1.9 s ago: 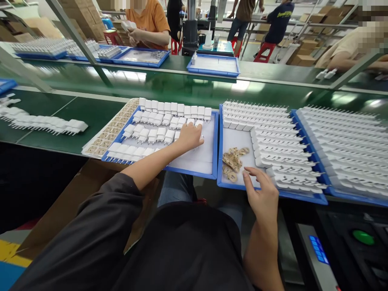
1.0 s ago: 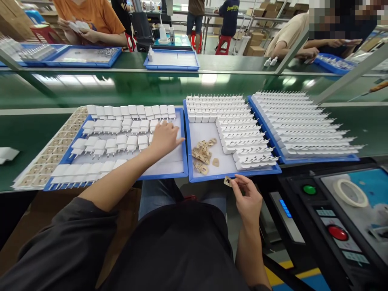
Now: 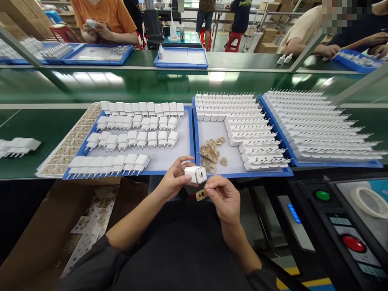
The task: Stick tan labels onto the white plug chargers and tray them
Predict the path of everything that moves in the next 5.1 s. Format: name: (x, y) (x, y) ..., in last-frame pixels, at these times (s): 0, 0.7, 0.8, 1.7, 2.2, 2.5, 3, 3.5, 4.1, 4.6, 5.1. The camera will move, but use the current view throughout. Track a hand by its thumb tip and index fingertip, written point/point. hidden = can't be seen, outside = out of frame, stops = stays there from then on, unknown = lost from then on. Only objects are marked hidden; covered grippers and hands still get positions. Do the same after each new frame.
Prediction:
white plug charger: (195, 175) (187, 183) (187, 184) (184, 184) (184, 180) (183, 181) (179, 178) (177, 174) (156, 156) (154, 159) (151, 162)
tan label: (201, 194) (190, 185) (189, 185) (184, 184) (184, 186) (184, 186) (180, 178) (207, 168) hidden hidden hidden
left hand: (193, 176)/(194, 161) (190, 193)/(190, 173) (191, 194)/(189, 173) (189, 193)/(188, 175) (189, 188)/(187, 177) (188, 192)/(185, 179) (183, 189)/(180, 171) (178, 176)/(176, 165) (157, 155)/(154, 152) (166, 157)/(163, 152) (100, 140)/(99, 138)
right hand: (208, 188)/(209, 189) (196, 177)/(196, 177) (195, 176)/(195, 176) (192, 176)/(194, 173) (188, 178)/(189, 176) (190, 179)/(188, 179) (194, 178)/(192, 175) (208, 168)/(208, 167) (219, 161)/(216, 158) (230, 159)/(229, 155) (224, 159)/(225, 156)

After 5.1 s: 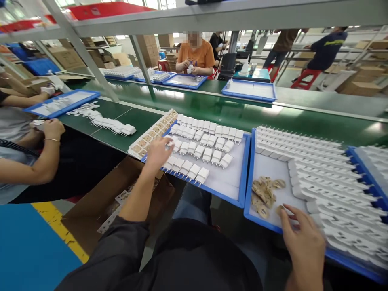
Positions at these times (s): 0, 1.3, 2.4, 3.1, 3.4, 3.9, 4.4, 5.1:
strip of tan labels: (155, 133) (158, 107) (268, 208) (273, 204) (262, 174) (230, 271) (269, 221) (271, 192)
left hand: (173, 144)/(172, 142) (148, 117)/(141, 116) (267, 225)/(265, 199) (273, 237)/(258, 191) (258, 184)/(249, 146) (236, 242)/(252, 252) (254, 177)/(260, 163) (253, 194)/(258, 181)
right hand: (285, 210)/(284, 207) (291, 213)/(291, 209) (287, 244)/(290, 229) (289, 255)/(292, 244) (294, 238)/(287, 226) (264, 283)/(261, 225) (273, 234)/(269, 230) (276, 188)/(278, 179)

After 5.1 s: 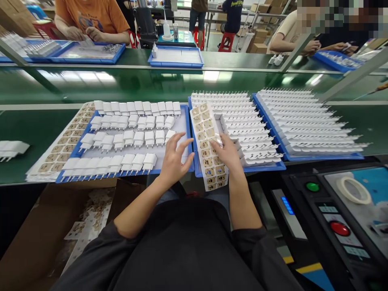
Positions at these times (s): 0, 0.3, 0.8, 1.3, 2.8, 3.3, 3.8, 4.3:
strip of tan labels: (209, 146) (206, 158) (205, 152) stops
white plug charger: hidden hidden hidden hidden (245, 157) (237, 159) (201, 172) (196, 176)
tan label: hidden hidden hidden (215, 182) (250, 175) (254, 179) (203, 185) (201, 178)
left hand: (194, 155)/(195, 142) (204, 168)/(208, 160) (217, 176)/(219, 169) (215, 169)/(218, 164) (245, 167)/(245, 156) (237, 164)/(233, 155) (194, 172)/(198, 166) (198, 184)/(197, 168)
right hand: (211, 142)/(212, 134) (226, 160)/(223, 153) (223, 188)/(223, 181) (220, 183)/(220, 176) (256, 178)/(256, 178) (260, 182)/(260, 182) (209, 181)/(209, 182) (208, 174)/(207, 174)

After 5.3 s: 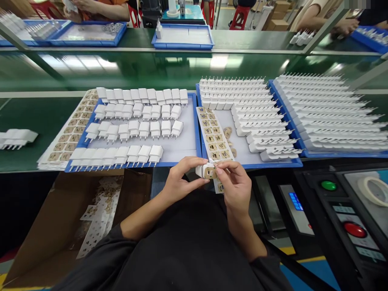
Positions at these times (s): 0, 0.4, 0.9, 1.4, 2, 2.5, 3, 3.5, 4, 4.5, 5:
white plug charger: (205, 171) (204, 171) (202, 171) (204, 171) (204, 174) (187, 157) (169, 148) (167, 151) (165, 153) stops
tan label: (210, 173) (208, 172) (205, 172) (206, 175) (205, 177) (236, 142) hidden hidden hidden hidden hidden
white plug charger: hidden hidden hidden hidden hidden hidden hidden (267, 153) (234, 160) (224, 163) (223, 160)
left hand: (208, 180)/(207, 163) (208, 180)/(207, 164) (208, 179)/(207, 164) (208, 180)/(205, 170) (207, 184)/(204, 171) (192, 158)/(189, 147) (171, 147)/(170, 141) (187, 153)/(185, 144) (217, 169)/(220, 171) (230, 170)/(223, 155) (229, 166)/(221, 153)
right hand: (218, 168)/(218, 168) (216, 168)/(216, 168) (210, 169)/(212, 167) (210, 170)/(210, 166) (212, 172)/(210, 169) (242, 145)/(242, 139) (250, 152)/(248, 147) (261, 148)/(266, 140) (243, 168)/(245, 167) (230, 185)/(232, 179) (227, 182)/(227, 175)

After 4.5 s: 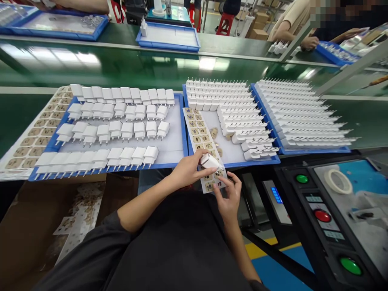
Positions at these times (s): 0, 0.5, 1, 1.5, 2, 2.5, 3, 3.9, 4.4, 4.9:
white plug charger: (210, 162) (209, 160) (210, 157) (210, 158) (208, 158) (203, 166) (193, 162) (192, 168) (190, 169) (191, 166)
tan label: hidden hidden hidden (219, 169) (233, 174) (206, 177) (199, 178) (196, 169) (193, 169) (193, 170)
left hand: (215, 169)/(209, 154) (214, 165)/(208, 152) (214, 160)/(205, 152) (213, 160)/(204, 153) (213, 164)/(205, 154) (207, 172)/(208, 156) (197, 171)/(197, 154) (196, 176)/(196, 163) (195, 175)/(194, 163) (195, 174)/(191, 168)
right hand: (216, 184)/(218, 177) (213, 181)/(213, 174) (223, 172)/(223, 165) (223, 169)/(221, 165) (240, 176)/(239, 177) (213, 174)/(212, 174) (205, 170)/(206, 170) (203, 164)/(202, 163) (197, 165)/(199, 163) (197, 166)/(198, 162)

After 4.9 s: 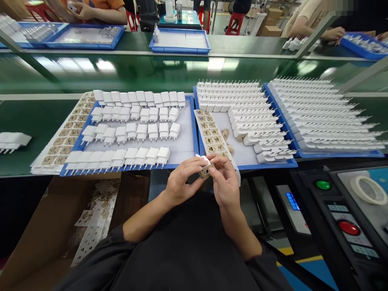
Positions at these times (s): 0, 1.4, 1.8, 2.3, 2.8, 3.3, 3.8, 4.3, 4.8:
strip of tan labels: (214, 143) (214, 143) (214, 143) (214, 143) (218, 146) (222, 149) (219, 149) (213, 142) (213, 142)
white plug charger: (204, 167) (189, 158) (176, 155) (173, 158) stops
tan label: (206, 172) (239, 139) hidden hidden hidden hidden hidden hidden hidden
white plug charger: hidden hidden hidden hidden hidden hidden (258, 140) (228, 158) (209, 164)
tan label: hidden hidden hidden hidden (222, 175) (252, 152) (250, 132) (248, 148) (220, 174)
left hand: (207, 176)/(205, 170) (193, 163)/(185, 149) (177, 152)/(174, 138) (207, 163)/(207, 158) (217, 169)/(219, 166) (218, 168)/(221, 165) (214, 168)/(219, 164) (222, 166)/(226, 154) (212, 171)/(210, 155)
right hand: (210, 168)/(211, 164) (239, 141)/(240, 135) (239, 147)/(238, 143) (240, 173)/(237, 170) (225, 172)/(224, 172) (260, 153)/(262, 149) (258, 129)/(253, 125) (254, 150)/(255, 146) (228, 172)/(227, 167)

